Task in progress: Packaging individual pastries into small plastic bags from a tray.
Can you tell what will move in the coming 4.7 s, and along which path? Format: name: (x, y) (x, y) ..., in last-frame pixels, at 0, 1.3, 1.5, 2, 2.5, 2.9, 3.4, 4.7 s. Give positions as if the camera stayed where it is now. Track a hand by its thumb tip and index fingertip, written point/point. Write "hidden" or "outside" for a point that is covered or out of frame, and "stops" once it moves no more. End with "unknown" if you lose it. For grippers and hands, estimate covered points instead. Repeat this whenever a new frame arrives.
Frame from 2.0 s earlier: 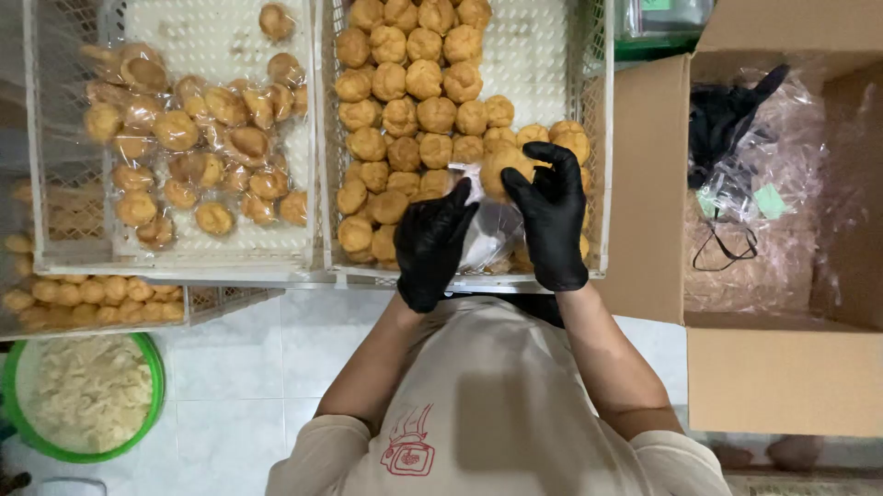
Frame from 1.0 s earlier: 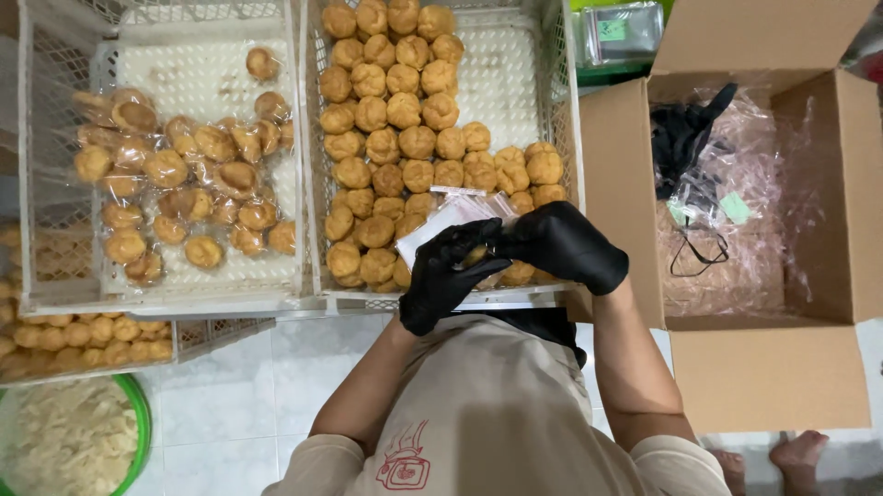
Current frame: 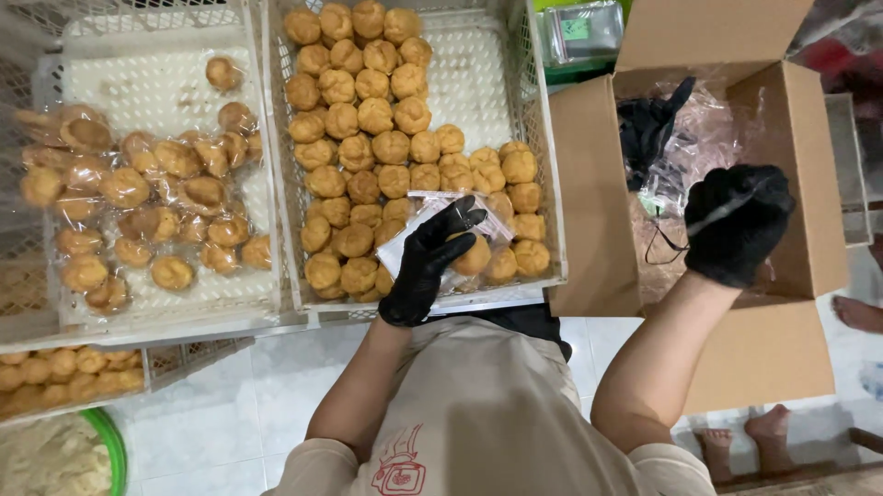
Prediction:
round golden pastry: (470, 255) (414, 251) (154, 215) (119, 245) stops
round golden pastry: (448, 139) (448, 139) (448, 139) (448, 128) (482, 166) (463, 198) (466, 222) (483, 228)
small clear plastic bag: (473, 248) (411, 248) (154, 215) (119, 245) stops
small clear plastic bag: hidden hidden hidden hidden (436, 198) (453, 203) (464, 226) (482, 229)
left hand: (479, 240)/(474, 201) (421, 268)/(400, 217) (231, 233)/(295, 156) (420, 205)/(410, 190) (427, 202)/(415, 193) (457, 218)/(445, 198) (477, 240)/(459, 207) (486, 231)/(488, 183)
right hand: (652, 167)/(657, 153) (466, 217)/(453, 202) (465, 146)/(458, 130) (441, 142)/(449, 102) (483, 180)/(494, 149) (469, 185)/(475, 179) (486, 217)/(481, 212) (637, 160)/(621, 153)

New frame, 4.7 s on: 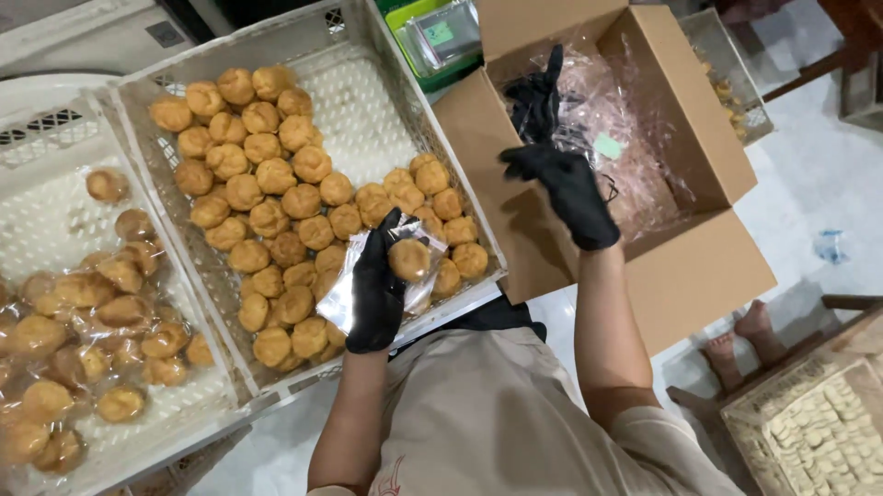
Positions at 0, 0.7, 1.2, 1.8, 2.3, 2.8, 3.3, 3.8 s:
round golden pastry: (408, 258) (415, 267) (221, 309) (6, 392) stops
round golden pastry: (335, 189) (335, 189) (335, 189) (347, 181) (405, 221) (404, 230) (425, 253) (420, 268)
small clear plastic bag: (411, 258) (416, 267) (228, 303) (6, 392) stops
small clear plastic bag: hidden hidden hidden hidden (377, 250) (400, 242) (422, 261) (430, 271)
left hand: (415, 258)/(397, 215) (415, 298)/(403, 266) (301, 298)/(284, 240) (354, 250)/(346, 251) (377, 247)/(364, 242) (409, 258)/(376, 227) (440, 267)/(413, 233) (438, 265)/(420, 239)
right hand: (522, 150)/(506, 147) (425, 254)/(412, 228) (380, 199)/(367, 200) (329, 189)/(334, 162) (396, 216)/(397, 191) (423, 235)/(422, 207) (434, 251)/(429, 231) (449, 253)/(461, 272)

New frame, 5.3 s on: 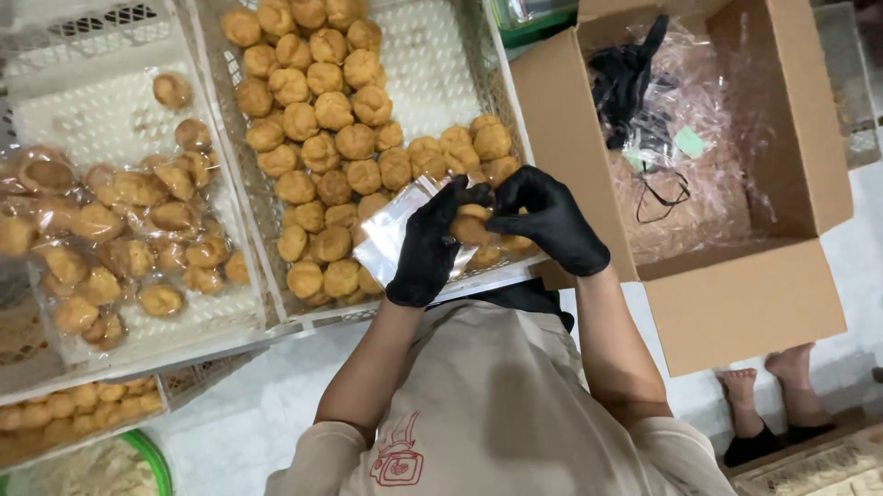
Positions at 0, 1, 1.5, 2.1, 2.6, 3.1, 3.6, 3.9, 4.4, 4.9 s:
round golden pastry: (472, 225) (64, 265) stops
round golden pastry: (371, 105) (362, 107) (412, 208) (434, 195) (436, 196) (440, 233) (454, 251) (456, 248) (460, 244) (463, 240)
small clear plastic bag: (472, 225) (64, 265) stops
small clear plastic bag: hidden hidden (396, 212) (383, 200) (424, 212) (441, 238) (457, 252) (469, 242) (487, 242) (466, 237)
left hand: (462, 237)/(473, 187) (413, 201)/(394, 178) (416, 205)/(391, 195) (373, 203)/(361, 208) (436, 217)/(419, 188) (455, 235)/(440, 202) (485, 251)/(466, 218) (482, 236)/(472, 200) (486, 232)/(478, 196) (449, 215)/(450, 184)
right hand: (487, 225)/(500, 201) (348, 121)/(372, 96) (403, 209)/(399, 179) (428, 209)/(435, 167) (448, 193)/(447, 164) (464, 221)/(459, 224) (488, 244)/(469, 253) (466, 205)/(469, 183) (492, 211)/(500, 197) (610, 144)/(618, 124)

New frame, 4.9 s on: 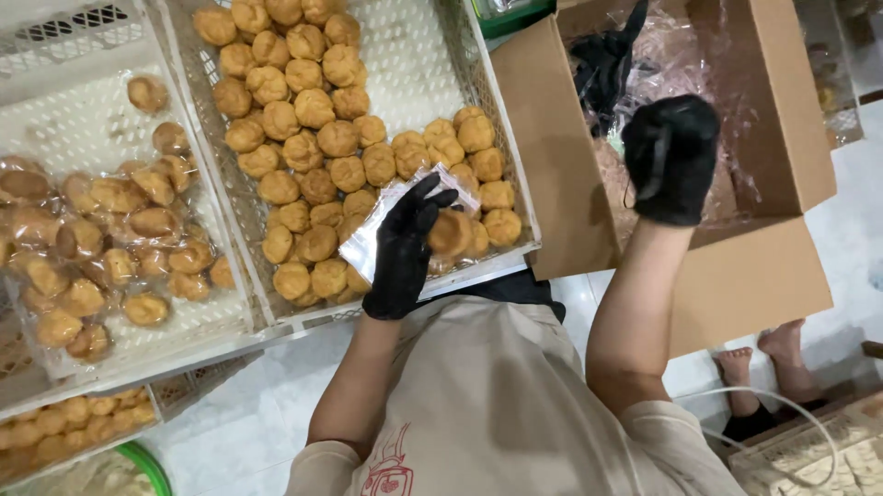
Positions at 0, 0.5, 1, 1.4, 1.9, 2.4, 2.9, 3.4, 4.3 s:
round golden pastry: (448, 231) (441, 222) (398, 257) (20, 253) (20, 253) (20, 253) (20, 253) (20, 253) hidden
round golden pastry: hidden hidden hidden hidden (389, 210) (410, 211) (418, 208) (408, 185) (369, 209)
small clear plastic bag: (451, 229) (441, 222) (398, 255) (20, 253) (20, 253) (20, 253) (20, 253) (20, 253) hidden
small clear plastic bag: hidden hidden hidden hidden hidden (378, 203) (369, 199) (400, 205) (371, 219)
left hand: (434, 207)/(433, 176) (434, 215)/(446, 185) (400, 269)/(378, 215) (375, 201)/(370, 192) (377, 198)/(370, 200) (373, 200)/(359, 186) (334, 193)/(324, 188) (401, 201)/(385, 187) (387, 233)/(348, 197)
right hand: (592, 129)/(599, 107) (461, 221)/(474, 199) (418, 229)/(408, 230) (329, 160)/(339, 127) (378, 214)/(369, 188) (407, 209)/(401, 184) (408, 213)/(403, 190) (400, 168)/(426, 155) (385, 214)/(368, 187)

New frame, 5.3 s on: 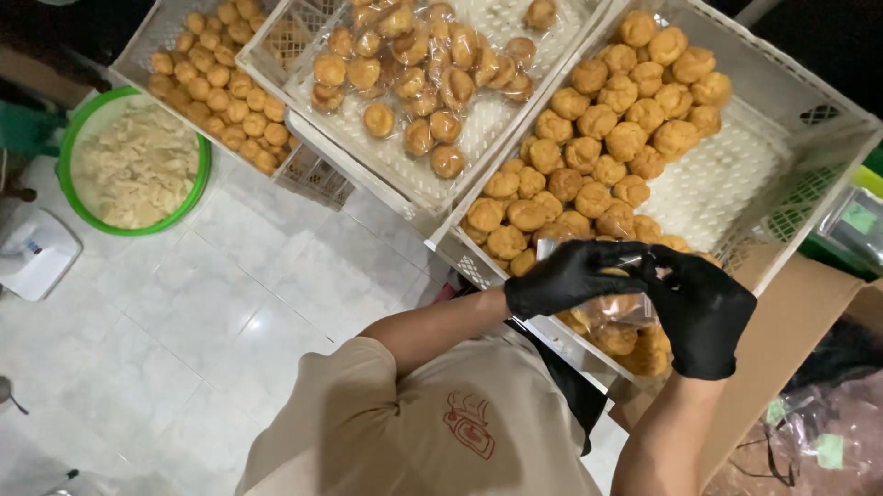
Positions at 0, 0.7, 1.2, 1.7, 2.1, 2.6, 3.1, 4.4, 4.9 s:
round golden pastry: (615, 273) (640, 302) (641, 292) (592, 221) (560, 237) (543, 275) (360, 45) stops
round golden pastry: (631, 190) (631, 190) (631, 190) (631, 190) (631, 190) (631, 190) (631, 190) (669, 292) (652, 296)
small clear plastic bag: (621, 282) (643, 312) (645, 291) (598, 215) (560, 236) (548, 272) (362, 45) stops
left hand: (637, 291)/(651, 251) (655, 324)/(676, 294) (656, 297)/(680, 272) (588, 196)/(608, 173) (568, 212)/(576, 198) (537, 280)/(554, 230) (608, 257)/(572, 239) (656, 304)/(671, 267) (651, 317)/(674, 281)
right hand: (649, 256)/(657, 259) (687, 317)/(703, 305) (726, 291)/(734, 289) outside (568, 247)/(598, 231) (638, 250)/(624, 235) (668, 189)/(662, 202) (683, 305)/(693, 290) (671, 309)/(672, 292)

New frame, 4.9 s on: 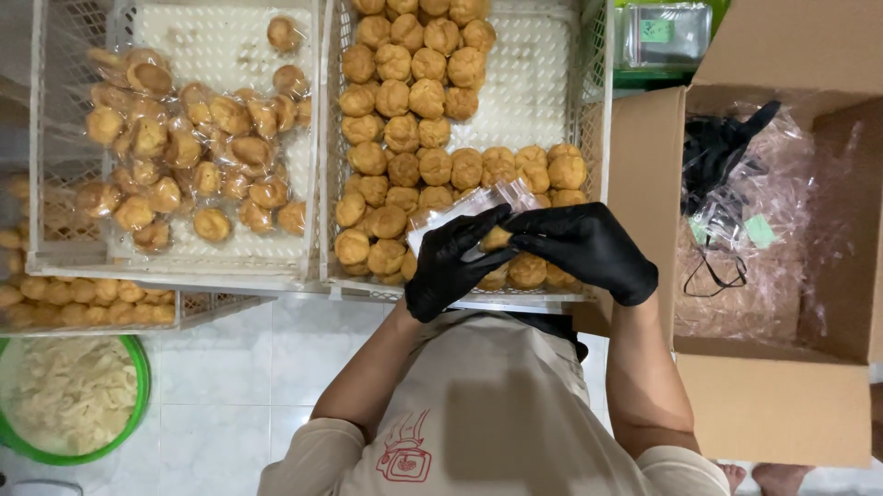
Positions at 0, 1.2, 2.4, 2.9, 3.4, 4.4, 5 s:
round golden pastry: (495, 238) (511, 257) (493, 238) (477, 252) (160, 159) (202, 259) (202, 259)
round golden pastry: (433, 132) (433, 132) (433, 132) (433, 132) (433, 132) (425, 129) (504, 193)
small clear plastic bag: (493, 242) (520, 258) (493, 235) (477, 249) (160, 159) (202, 259) (202, 259)
left hand: (512, 253)/(503, 214) (533, 254)/(531, 215) (496, 233)/(508, 203) (465, 230)/(468, 202) (268, 191)/(314, 144) (467, 214)/(371, 137) (467, 190)/(460, 183)
right hand: (517, 239)/(509, 224) (524, 234)/(536, 214) (506, 236)/(522, 210) (495, 235)/(492, 217) (434, 137)/(449, 141) (420, 137)/(438, 112) (498, 205)/(499, 157)

